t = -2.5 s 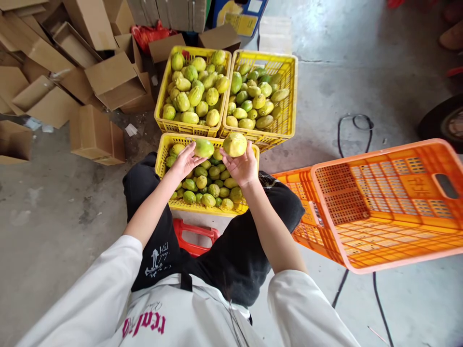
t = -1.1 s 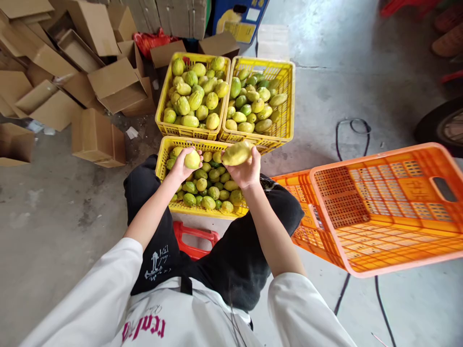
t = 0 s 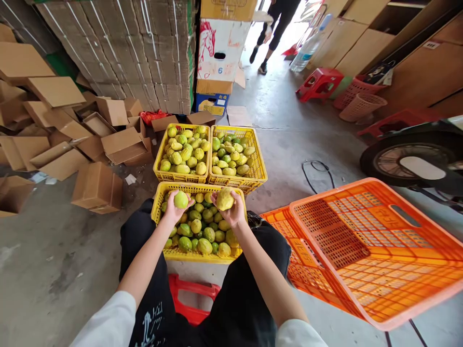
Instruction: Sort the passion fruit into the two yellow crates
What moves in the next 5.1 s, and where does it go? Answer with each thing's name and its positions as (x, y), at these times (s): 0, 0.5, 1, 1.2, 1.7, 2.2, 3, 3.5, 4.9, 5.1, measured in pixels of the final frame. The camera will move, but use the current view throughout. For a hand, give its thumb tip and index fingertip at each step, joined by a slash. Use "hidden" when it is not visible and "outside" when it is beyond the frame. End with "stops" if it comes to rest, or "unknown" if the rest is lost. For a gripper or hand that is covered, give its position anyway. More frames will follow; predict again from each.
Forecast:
small green-yellow passion fruit: (181, 200) (185, 200) (185, 202) (186, 204) (191, 200) (189, 205) (193, 203) (195, 200) (194, 200) (193, 197)
large bumpy yellow passion fruit: (224, 200) (217, 200) (221, 202) (222, 207) (217, 195) (220, 202) (212, 193) (213, 194) (213, 200) (212, 200)
left hand: (179, 189)/(181, 192) (181, 190)/(186, 191) (186, 190)/(187, 193) (188, 193)/(189, 196) (188, 193)/(193, 193) (190, 195)/(193, 195) (189, 195)/(195, 193) (190, 190)/(196, 195) (192, 195)/(193, 192) (189, 189)/(193, 192)
right hand: (230, 190)/(224, 189) (224, 193)/(218, 193) (224, 190)/(219, 192) (223, 192)/(218, 194) (226, 191)/(220, 190) (225, 192)/(221, 193) (219, 191)/(217, 190) (218, 195)/(217, 190) (213, 200)/(217, 191) (214, 199)/(219, 193)

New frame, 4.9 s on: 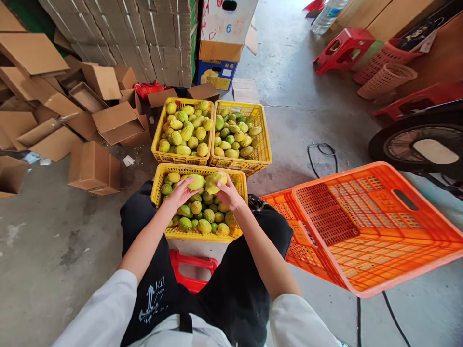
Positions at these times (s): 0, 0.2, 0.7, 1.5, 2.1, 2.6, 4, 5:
small green-yellow passion fruit: (195, 182) (194, 179) (197, 182) (192, 180) (193, 182) (189, 189) (186, 188) (185, 183)
large bumpy yellow passion fruit: (216, 182) (214, 182) (215, 180) (214, 180) (214, 180) (223, 189) (228, 186) (223, 184)
left hand: (193, 177)/(194, 174) (190, 172)/(194, 174) (194, 178)/(196, 175) (193, 175)/(189, 171) (193, 178)/(194, 175) (193, 178)/(193, 182) (187, 175)/(188, 177) (181, 174)/(188, 175)
right hand: (216, 183)/(220, 173) (216, 181)/(221, 176) (217, 181)/(220, 174) (217, 180)/(219, 171) (222, 178)/(220, 170) (227, 174)/(222, 177) (235, 175)/(229, 175) (232, 175)/(225, 172)

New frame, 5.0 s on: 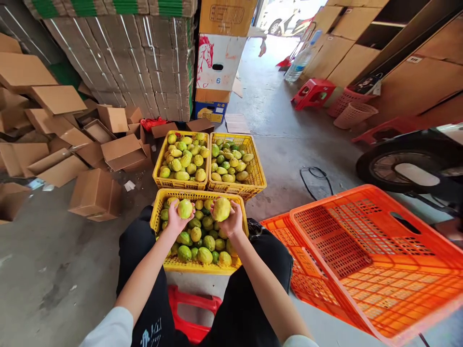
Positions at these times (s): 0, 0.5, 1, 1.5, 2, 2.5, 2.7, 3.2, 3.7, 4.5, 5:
right hand: (229, 200)/(223, 198) (221, 203)/(219, 202) (231, 199)/(224, 197) (223, 200)/(220, 202) (222, 199)/(220, 199) (226, 198)/(219, 201) (229, 200)/(222, 198) (229, 201)/(223, 198) (226, 200)/(222, 199) (225, 202)/(221, 199) (218, 205)/(218, 202)

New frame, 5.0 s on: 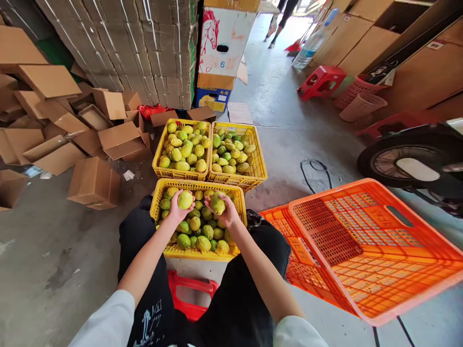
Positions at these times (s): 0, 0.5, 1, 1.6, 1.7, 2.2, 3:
large bumpy yellow passion fruit: (218, 203) (212, 199) (215, 199) (214, 208) (215, 208) (209, 204) (195, 193)
left hand: (184, 189)/(190, 193) (184, 194)/(190, 190) (186, 190)/(189, 191) (195, 193)/(197, 192) (195, 195)/(196, 193) (183, 193)/(190, 193) (182, 191)/(181, 195)
right hand: (218, 195)/(218, 192) (220, 195)/(216, 191) (220, 190)/(218, 192) (218, 194)/(216, 196) (219, 195)/(217, 197) (214, 197)/(215, 198) (198, 186)/(198, 187)

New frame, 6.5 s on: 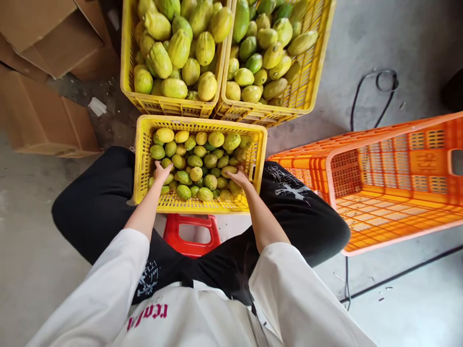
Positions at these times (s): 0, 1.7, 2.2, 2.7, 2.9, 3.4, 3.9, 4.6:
small green-yellow passion fruit: hidden (173, 209) (175, 199) (182, 195) (179, 198) (181, 194) (185, 201) (185, 196)
large bumpy yellow passion fruit: (229, 172) (221, 200) (219, 201) (211, 200) (211, 199) (211, 191) (211, 198) (212, 194)
right hand: (225, 173)/(233, 168) (230, 188)/(227, 189) (226, 191)/(225, 191) (212, 194)/(212, 190) (212, 194)/(213, 187) (217, 188)/(218, 186) (215, 186)/(212, 188) (215, 184)/(214, 187)

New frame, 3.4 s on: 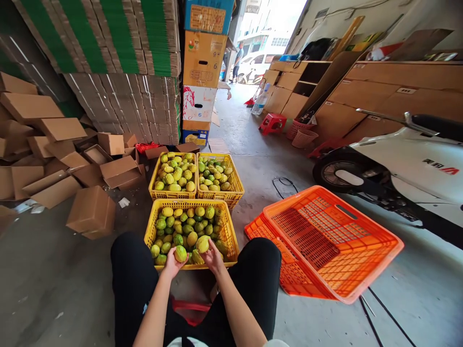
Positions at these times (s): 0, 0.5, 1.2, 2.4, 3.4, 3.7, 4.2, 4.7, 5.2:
left hand: (177, 247)/(180, 248) (187, 250)/(184, 249) (182, 246)/(184, 250) (182, 247)/(181, 248) (179, 246)/(180, 247) stops

